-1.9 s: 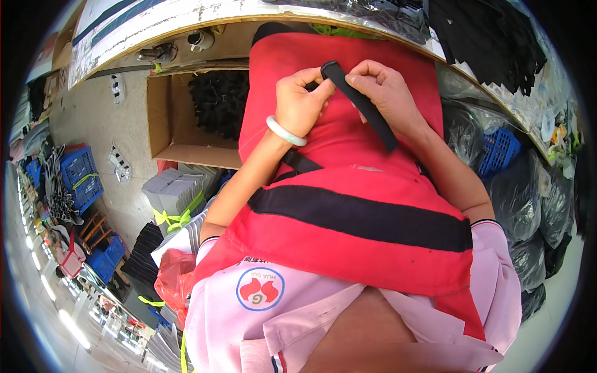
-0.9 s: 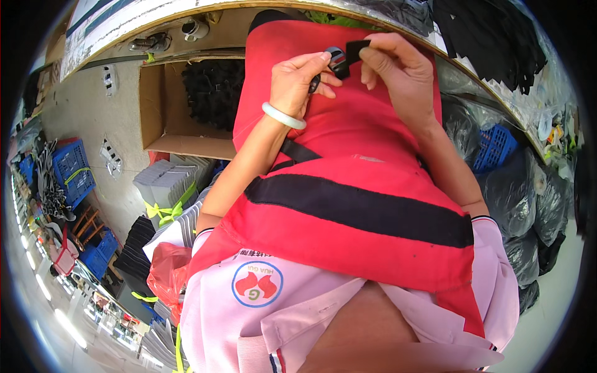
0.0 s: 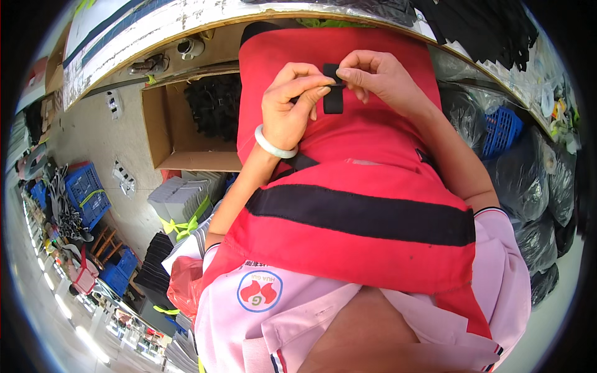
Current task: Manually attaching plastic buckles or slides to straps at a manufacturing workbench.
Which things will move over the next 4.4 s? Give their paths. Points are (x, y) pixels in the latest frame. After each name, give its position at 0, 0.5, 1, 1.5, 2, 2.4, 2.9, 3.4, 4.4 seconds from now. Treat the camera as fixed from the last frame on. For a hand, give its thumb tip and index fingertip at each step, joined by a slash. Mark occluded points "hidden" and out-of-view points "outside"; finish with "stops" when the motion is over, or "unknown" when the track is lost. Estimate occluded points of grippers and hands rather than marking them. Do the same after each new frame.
black webbing strap: (333, 95) (334, 97) (331, 107) (332, 112) (313, 108) hidden hidden hidden hidden
black plastic buckle: (335, 85) (336, 91) (336, 100) (337, 106) (306, 120) hidden hidden hidden hidden
black plastic buckle: (294, 100) (294, 106) hidden hidden hidden hidden (299, 63) (316, 54) (319, 68)
left hand: (324, 89)/(331, 82) (321, 97)/(328, 89) (323, 102)/(330, 96) (324, 108)/(330, 102) (290, 121)/(297, 114) (197, 132)/(193, 116) (302, 65)/(310, 63) (312, 61)/(322, 71) (310, 70)/(318, 69)
right hand: (341, 73)/(341, 81) (339, 72)/(338, 71) (337, 84)/(335, 85) (338, 89)/(336, 90) (324, 95)/(328, 95) outside outside (337, 62)/(335, 71) (329, 59)/(321, 55)

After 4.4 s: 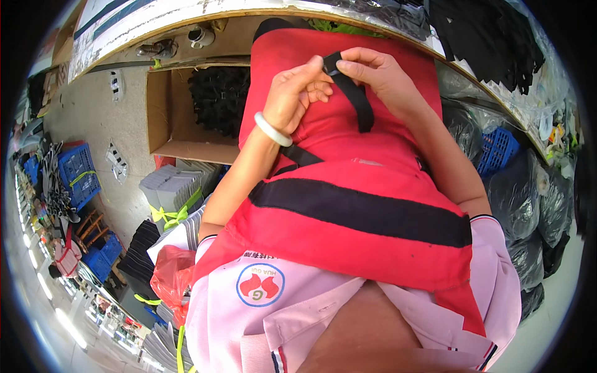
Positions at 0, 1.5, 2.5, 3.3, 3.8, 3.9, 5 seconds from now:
black plastic buckle: (331, 68) (344, 101) (335, 106) hidden hidden hidden hidden
black webbing strap: (355, 94) (339, 108) (335, 87) hidden hidden hidden hidden
black webbing strap: hidden (394, 48) (375, 76) (351, 72) (355, 64) (366, 58) (390, 99)
left hand: (322, 70)/(330, 69) (333, 105)/(337, 96) (320, 108)/(327, 100) outside outside outside (345, 75)/(350, 73)
right hand: (343, 61)/(335, 57) (385, 27)/(377, 34) (341, 71)/(344, 70) (351, 81)/(346, 79) (363, 69)/(353, 47) (367, 65)/(359, 38) (362, 58)/(361, 60)

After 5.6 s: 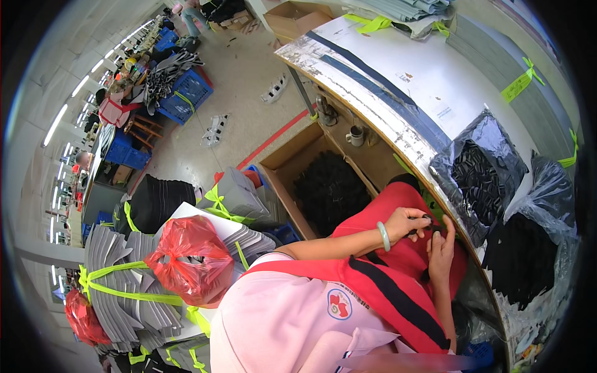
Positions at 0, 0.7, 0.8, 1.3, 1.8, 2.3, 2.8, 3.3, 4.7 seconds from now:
black webbing strap: (436, 231) (430, 253) (431, 253) (430, 251) (431, 231) (421, 234) (420, 239) (419, 236) hidden
black plastic buckle: (429, 221) (428, 220) (428, 224) (424, 229) (425, 223) (424, 227) (419, 247) (412, 248) hidden
left hand: (428, 221)/(429, 223) (422, 224)/(422, 225) (422, 230)/(423, 227) (417, 234)/(421, 228) (423, 222)/(423, 225) (418, 229)/(424, 225) (412, 244)/(418, 244) (405, 245)/(411, 244) (414, 244)/(417, 246)
right hand: (439, 232)/(437, 227) (433, 232)/(427, 238) (434, 231)/(428, 239) (435, 227)/(426, 228) (442, 230)/(441, 226) (433, 230)/(428, 230) (430, 237)/(425, 236) (428, 233)/(430, 230) (420, 244)/(415, 248)

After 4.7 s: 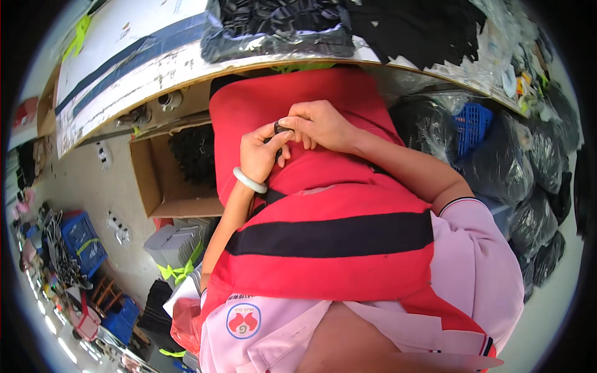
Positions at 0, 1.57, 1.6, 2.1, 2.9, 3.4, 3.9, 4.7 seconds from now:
black plastic buckle: (282, 128) (295, 114) (294, 115) (260, 102) (267, 106) (262, 105) (270, 122) (221, 162)
black webbing strap: hidden hidden hidden (341, 80) (302, 121) (280, 115) (271, 133) (223, 149)
left hand: (284, 129)/(291, 124) (283, 117)/(291, 122) (285, 116)/(293, 122) (259, 107)/(269, 117) (260, 116)/(266, 113) (259, 109)/(263, 105) (262, 128)/(264, 120) (210, 168)/(211, 156)
right hand: (287, 124)/(289, 130) outside outside (312, 21)/(309, 20) (272, 100)/(269, 103) (278, 103)/(284, 107) (275, 109)/(274, 113) (287, 107)/(286, 99)

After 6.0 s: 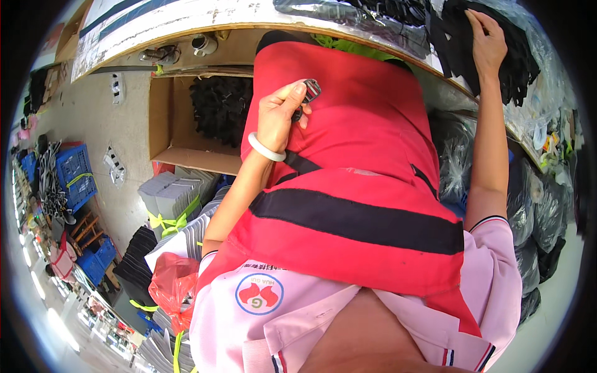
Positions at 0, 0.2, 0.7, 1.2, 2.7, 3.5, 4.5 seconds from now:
black plastic buckle: (310, 90) (311, 95) (325, 97) (331, 81) (307, 76) (283, 89) (313, 80)
black webbing strap: hidden hidden hidden (411, 60) (338, 101) (298, 103) (336, 101)
black plastic buckle: (297, 115) (297, 120) (306, 120) (311, 112) (307, 121) hidden hidden
left hand: (302, 85)/(314, 85) (300, 91)/(312, 91) (316, 92)/(323, 96) (324, 86)/(330, 85) (317, 97)/(320, 82) (284, 85)/(291, 88) (314, 88)/(321, 84)
right hand: (469, 16)/(470, 11) (453, 17)/(454, 17) (461, 13)/(459, 10) (405, 22)/(401, 26) (335, 84)/(334, 80) (348, 110)/(347, 102) (339, 93)/(335, 100)

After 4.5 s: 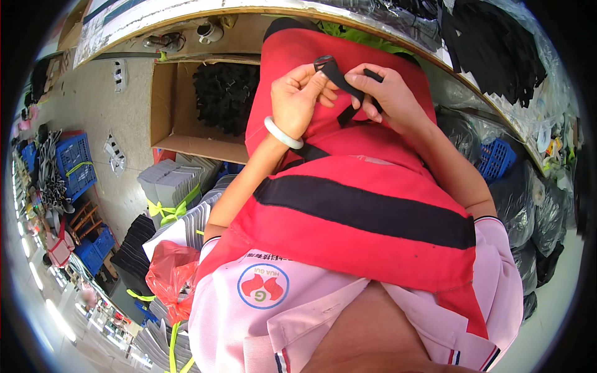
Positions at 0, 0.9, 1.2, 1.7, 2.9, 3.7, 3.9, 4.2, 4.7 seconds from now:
black plastic buckle: (325, 64) (330, 68) (332, 66) (331, 68) (336, 97) hidden hidden hidden hidden
black webbing strap: (347, 87) (349, 56) (338, 86) (334, 90) (334, 105) hidden hidden hidden hidden
black webbing strap: (374, 84) (386, 76) (371, 86) (366, 87) (370, 79) (347, 95) (336, 71) (377, 66) (400, 68)
left hand: (325, 73)/(332, 70) (322, 67)/(330, 64) (322, 68)/(324, 60) (323, 71)/(323, 62) (327, 104)/(332, 92) (320, 86)/(327, 75) (288, 66)/(294, 62) (338, 85)/(343, 80) (398, 49)/(394, 53)
right hand: (351, 79)/(346, 86) (353, 71)/(355, 74) (347, 91)/(361, 100) (343, 98)/(361, 105) (341, 83)/(343, 88) (333, 105)/(316, 80) (373, 82)/(370, 86) (400, 39)/(390, 42) (412, 51)/(405, 57)

